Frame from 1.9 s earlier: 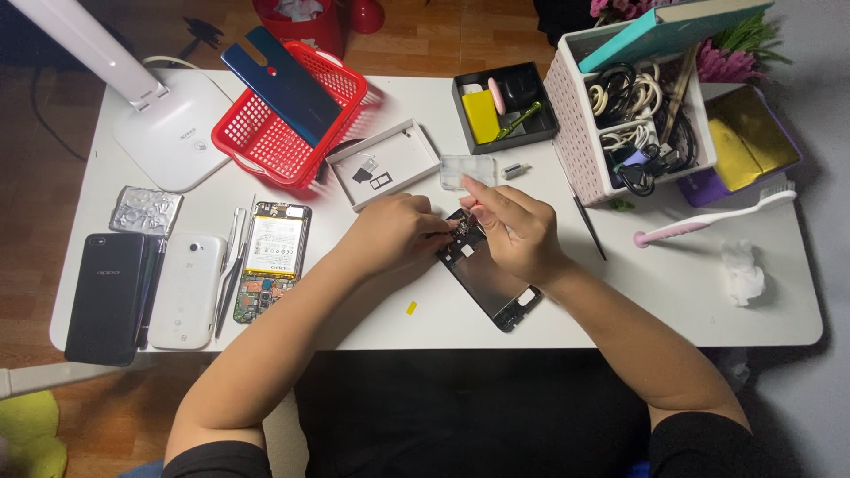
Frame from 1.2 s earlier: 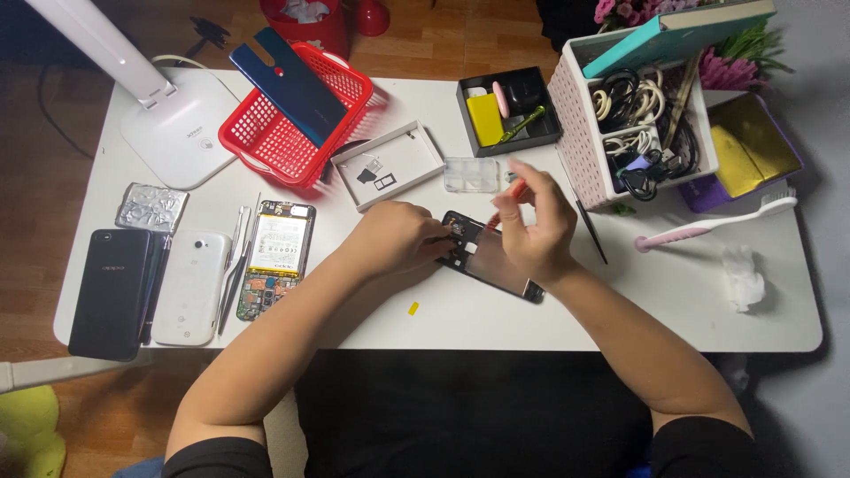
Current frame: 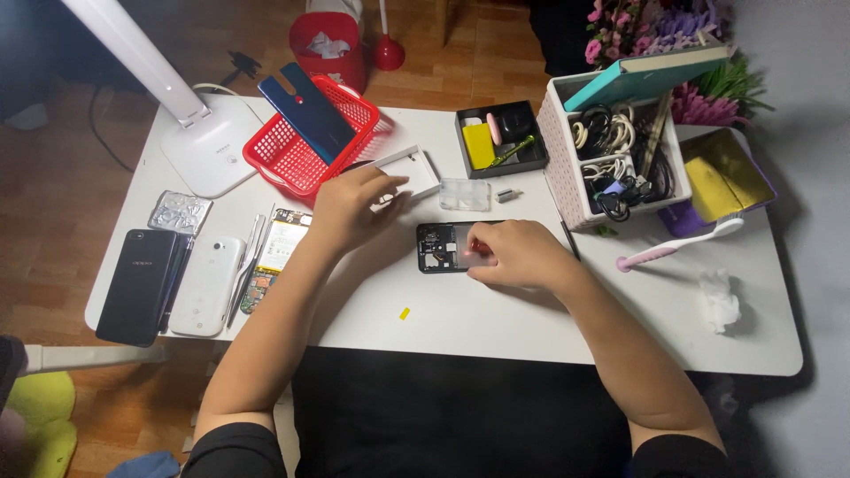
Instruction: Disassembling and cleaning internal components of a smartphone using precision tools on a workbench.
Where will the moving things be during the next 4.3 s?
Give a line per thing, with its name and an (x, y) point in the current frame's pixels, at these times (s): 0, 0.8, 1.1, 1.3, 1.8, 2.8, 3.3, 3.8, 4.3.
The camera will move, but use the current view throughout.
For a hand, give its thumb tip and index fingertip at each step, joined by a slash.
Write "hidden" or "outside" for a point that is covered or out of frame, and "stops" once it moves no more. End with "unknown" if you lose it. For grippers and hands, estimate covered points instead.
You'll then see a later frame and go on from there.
red precision screwdriver: (478, 248) (490, 250) (478, 259) (476, 254) (473, 221) (422, 264) (427, 295) (454, 270) (468, 322)
black phone midframe: (462, 247) (466, 280) (455, 286) (451, 281) (445, 246) (409, 248) (404, 261) (406, 265) (418, 310)
phone body with screen and battery: (276, 258) (284, 260) (283, 283) (295, 301) (382, 312) (397, 278) (400, 269) (401, 272) (411, 317)
left hand: (401, 194)/(404, 182) (326, 285)/(304, 262) (310, 321)/(293, 303) (349, 357)/(318, 327) (375, 363)/(374, 343) (372, 296)/(343, 250) (376, 295)/(366, 260) (383, 300)/(387, 283) (393, 358)/(394, 332)
right hand: (473, 276)/(474, 253) (479, 263)/(496, 266) (471, 276)/(480, 285) (467, 272)/(474, 275) (467, 224)/(458, 212) (418, 251)/(421, 249) (417, 285)/(417, 273) (431, 285)/(427, 234) (447, 330)/(439, 285)

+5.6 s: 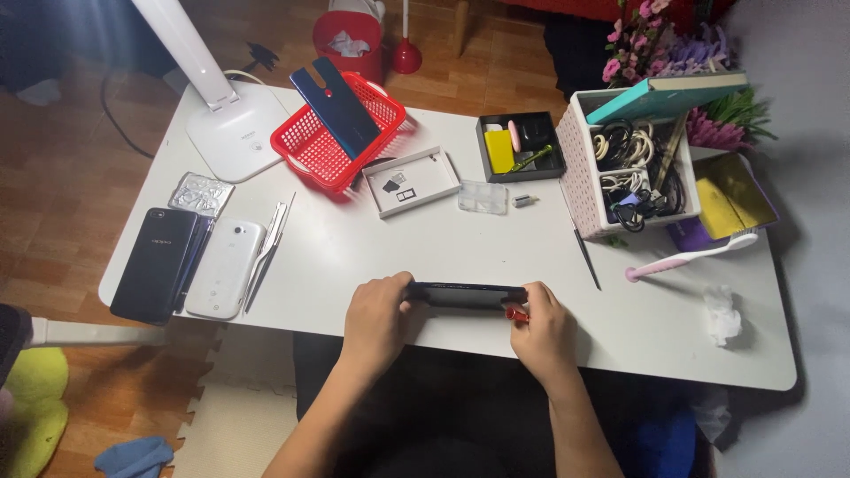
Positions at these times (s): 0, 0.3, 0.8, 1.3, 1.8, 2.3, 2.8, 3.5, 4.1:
red precision screwdriver: (517, 315) (513, 319) (503, 349) (524, 336) (509, 331) (534, 330) (535, 339) (553, 326) (536, 313)
black phone midframe: (464, 291) (456, 285) (461, 291) (466, 298) (466, 305) (478, 303) (482, 303) hidden hidden
phone body with screen and battery: (464, 296) (456, 291) (451, 280) (466, 302) (466, 307) (478, 307) (482, 307) (482, 298) (451, 275)
left hand: (404, 303)/(412, 284) (408, 294)/(406, 277) (407, 272)/(411, 264) (431, 302)/(426, 277) (428, 298)/(438, 295) (441, 304)/(445, 293) (433, 300)/(443, 288) (435, 305)/(439, 281) (420, 286)/(414, 274)
right hand: (523, 309)/(518, 302) (513, 310)/(511, 301) (483, 324)/(504, 344) (535, 322)/(514, 314) (541, 334)/(491, 303) (513, 313)/(517, 291) (520, 320)/(522, 305) (538, 301)/(535, 307) (504, 292)/(498, 288)

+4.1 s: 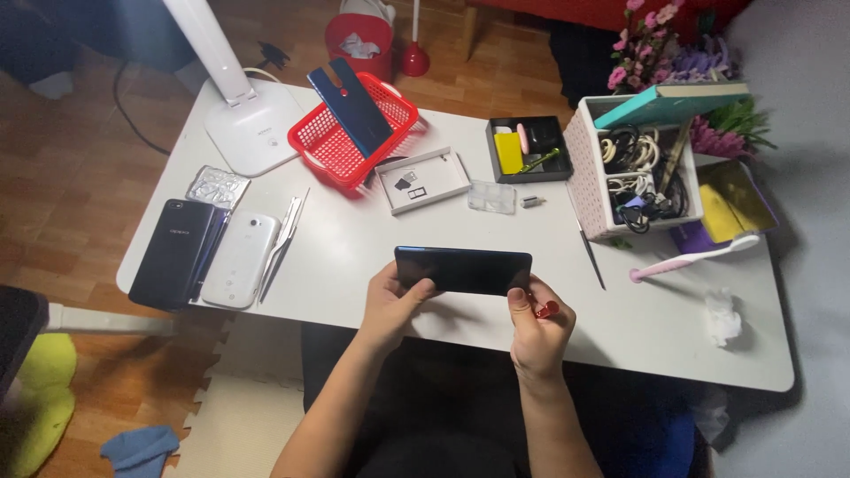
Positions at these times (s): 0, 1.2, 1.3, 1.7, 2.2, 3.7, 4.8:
red precision screwdriver: (546, 309) (550, 215) (551, 205) (529, 218) (499, 237) (499, 237) hidden
black phone midframe: hidden (449, 244) (448, 242) (448, 243) (453, 246) (476, 130) (467, 139)
phone body with screen and battery: (464, 271) (449, 246) (448, 244) (448, 247) (454, 254) (476, 133) (467, 152)
small SIM card tray: (416, 194) (416, 194) (416, 194) (416, 194) (429, 162) hidden hidden
left hand: (433, 281)/(428, 269) (431, 269)/(423, 260) (431, 268)/(423, 261) (433, 267)/(426, 258) (435, 264)/(424, 253) (494, 170)/(483, 151) (450, 172)/(435, 160)
right hand: (515, 289)/(509, 285) (564, 261)/(562, 218) (538, 233)/(537, 200) (423, 191)/(425, 181) (438, 157)/(433, 152) (504, 118)/(496, 112) (495, 143)/(490, 81)

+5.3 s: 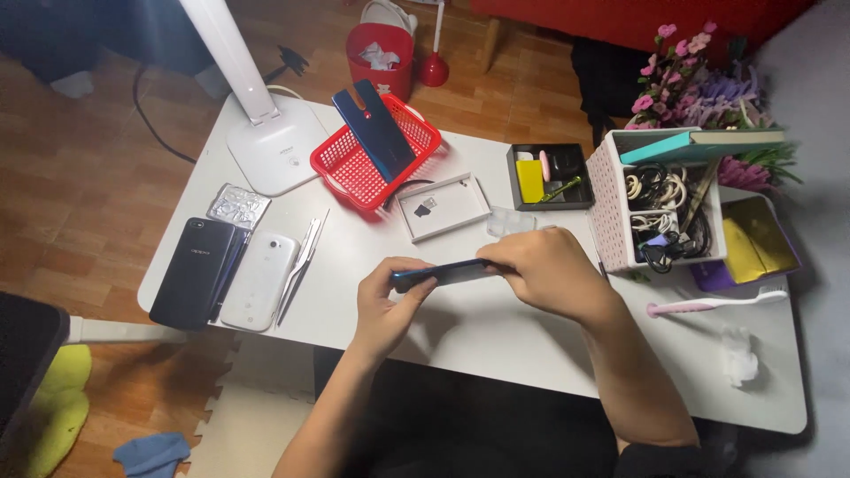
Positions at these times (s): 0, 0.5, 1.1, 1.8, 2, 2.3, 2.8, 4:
red precision screwdriver: hidden hidden hidden hidden hidden (560, 303) (524, 255) (530, 247)
black phone midframe: (449, 268) (485, 312) (492, 321) (501, 328) (501, 328) (507, 330) (530, 310) (515, 294)
phone body with screen and battery: (449, 275) (484, 314) (492, 324) (501, 329) (501, 329) (507, 331) (530, 313) (514, 295)
left hand: (433, 280)/(424, 268) (483, 404)/(477, 402) (489, 370)/(484, 367) (495, 400)/(494, 367) (479, 448)/(491, 456) (494, 370)/(503, 304) (529, 321)/(528, 297) (484, 238)/(492, 234)
right hand: (492, 266)/(478, 261) (525, 319)/(509, 310) (526, 336)/(514, 321) (551, 364)/(549, 346) (489, 442)/(502, 435) (545, 304)/(543, 305) (510, 240)/(510, 239) (517, 234)/(512, 238)

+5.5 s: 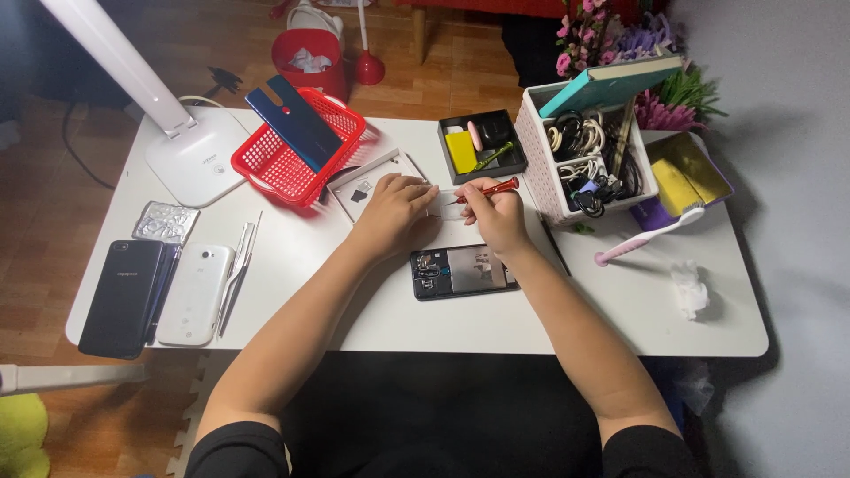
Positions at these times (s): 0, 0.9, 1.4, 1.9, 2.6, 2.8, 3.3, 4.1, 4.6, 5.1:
red precision screwdriver: (489, 191) (478, 198) (472, 203) (469, 204) (481, 196) (482, 192) (465, 203) (458, 206) stops
left hand: (432, 219)/(436, 191) (435, 224)/(438, 193) (433, 226)/(439, 196) (433, 225)/(439, 196) (433, 225)/(437, 194) (428, 225)/(434, 191) (425, 270)/(425, 186) (425, 269)/(424, 188) (430, 266)/(425, 188) (447, 254)/(434, 180)
right hand: (466, 187)/(458, 193) (455, 194)/(456, 201) (448, 198)/(451, 204) (446, 201)/(449, 206) (460, 194)/(457, 202) (464, 186)/(460, 203) (446, 199)/(452, 218) (437, 207)/(446, 226) stops

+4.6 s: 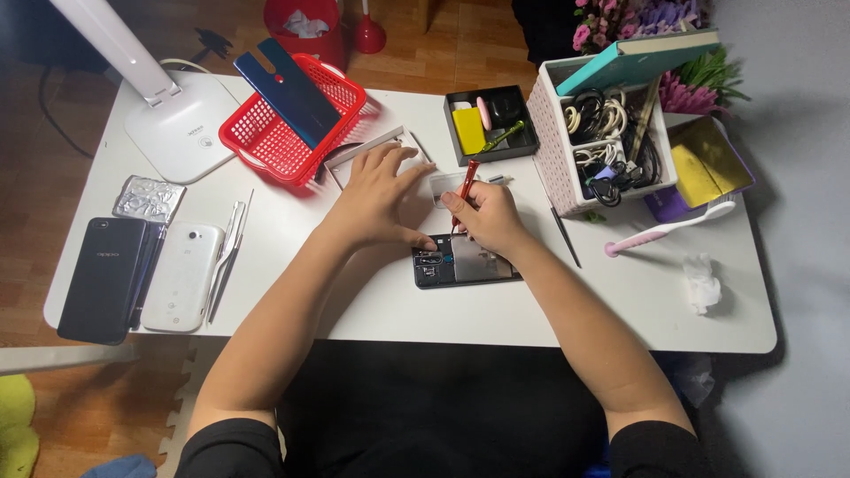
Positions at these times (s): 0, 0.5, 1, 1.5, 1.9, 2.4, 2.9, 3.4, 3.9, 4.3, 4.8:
red precision screwdriver: (465, 191) (464, 193) (468, 191) (463, 194) (462, 196) (455, 211) (455, 212) (452, 216) stops
left hand: (433, 255)/(430, 170) (451, 242)/(439, 163) (443, 238)/(437, 163) (439, 242)/(433, 171) stops
right hand: (444, 191)/(452, 210) (443, 191)/(450, 210) (450, 190)/(456, 211) (444, 196)/(450, 213) (441, 201)/(446, 210) (436, 220)/(436, 175) (447, 208)/(430, 179) (456, 204)/(438, 173) (449, 208)/(443, 179) (447, 209)/(433, 186) (443, 211)/(433, 188)

